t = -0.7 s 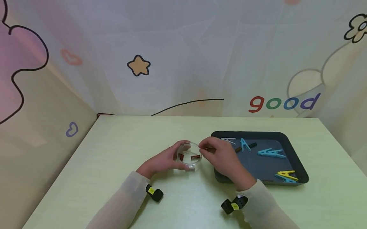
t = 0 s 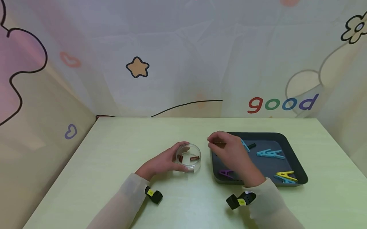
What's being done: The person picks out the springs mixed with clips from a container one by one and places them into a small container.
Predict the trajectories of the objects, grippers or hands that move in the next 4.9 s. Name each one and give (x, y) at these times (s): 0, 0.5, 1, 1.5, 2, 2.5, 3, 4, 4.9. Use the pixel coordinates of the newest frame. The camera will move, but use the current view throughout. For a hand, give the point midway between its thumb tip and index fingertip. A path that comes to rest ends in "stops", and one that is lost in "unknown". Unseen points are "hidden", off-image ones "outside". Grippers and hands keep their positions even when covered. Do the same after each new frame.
right hand: (209, 141) (217, 137) (224, 136) (227, 138) (229, 140) (230, 143) (230, 146) (230, 150) (228, 146)

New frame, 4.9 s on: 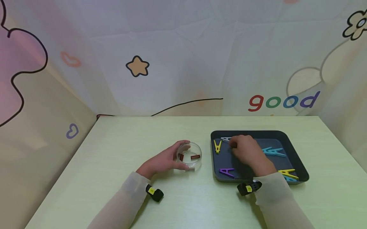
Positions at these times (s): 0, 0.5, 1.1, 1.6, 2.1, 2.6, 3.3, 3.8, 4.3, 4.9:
dark brown coil spring: (232, 146) (228, 142) (223, 139) (215, 139) (206, 143) (198, 149) (195, 153) (195, 158) stops
right hand: (229, 145) (227, 140) (221, 136) (214, 138) (205, 142) (199, 147) (195, 150) (196, 151) (195, 151) (198, 148)

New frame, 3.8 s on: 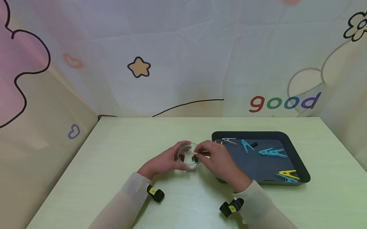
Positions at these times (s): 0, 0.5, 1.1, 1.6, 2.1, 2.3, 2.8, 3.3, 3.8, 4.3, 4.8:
right hand: (197, 151) (196, 152) (199, 148) (204, 143) (211, 138) (214, 136) (224, 132) (232, 130) (238, 129) (241, 130) (245, 131)

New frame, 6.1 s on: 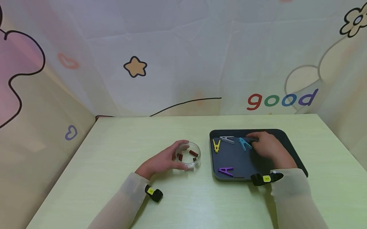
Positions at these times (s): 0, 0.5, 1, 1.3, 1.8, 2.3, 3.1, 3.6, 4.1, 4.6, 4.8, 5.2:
dark green coil spring: hidden (252, 144) (251, 148) (249, 151) (250, 151) (248, 144) (240, 139) (231, 137) (221, 139) (212, 142) (209, 142) (203, 146)
right hand: (248, 137) (249, 141) (247, 146) (246, 148) (247, 148) (245, 141) (238, 137) (228, 136) (219, 138) (212, 140) (209, 141) (203, 144)

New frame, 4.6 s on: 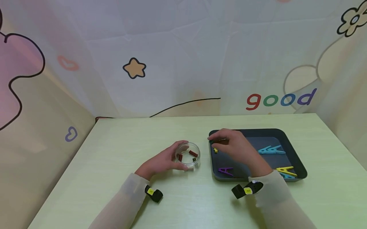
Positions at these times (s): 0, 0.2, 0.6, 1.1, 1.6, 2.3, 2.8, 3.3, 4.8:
dark green coil spring: (212, 142) (209, 142) (202, 146) (196, 150) (193, 153) (192, 155) (192, 155) (184, 159) (184, 159)
right hand: (211, 141) (208, 141) (202, 144) (196, 149) (194, 151) (193, 153) (193, 152) (193, 152) (213, 146)

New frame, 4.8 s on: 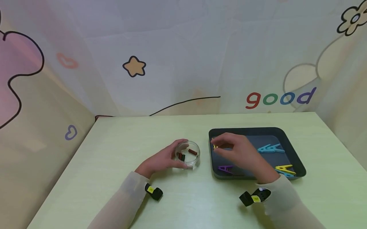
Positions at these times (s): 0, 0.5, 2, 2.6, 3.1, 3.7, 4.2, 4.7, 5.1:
right hand: (213, 145) (220, 146) (229, 153) (230, 156) (232, 162) (236, 167) (238, 171) stops

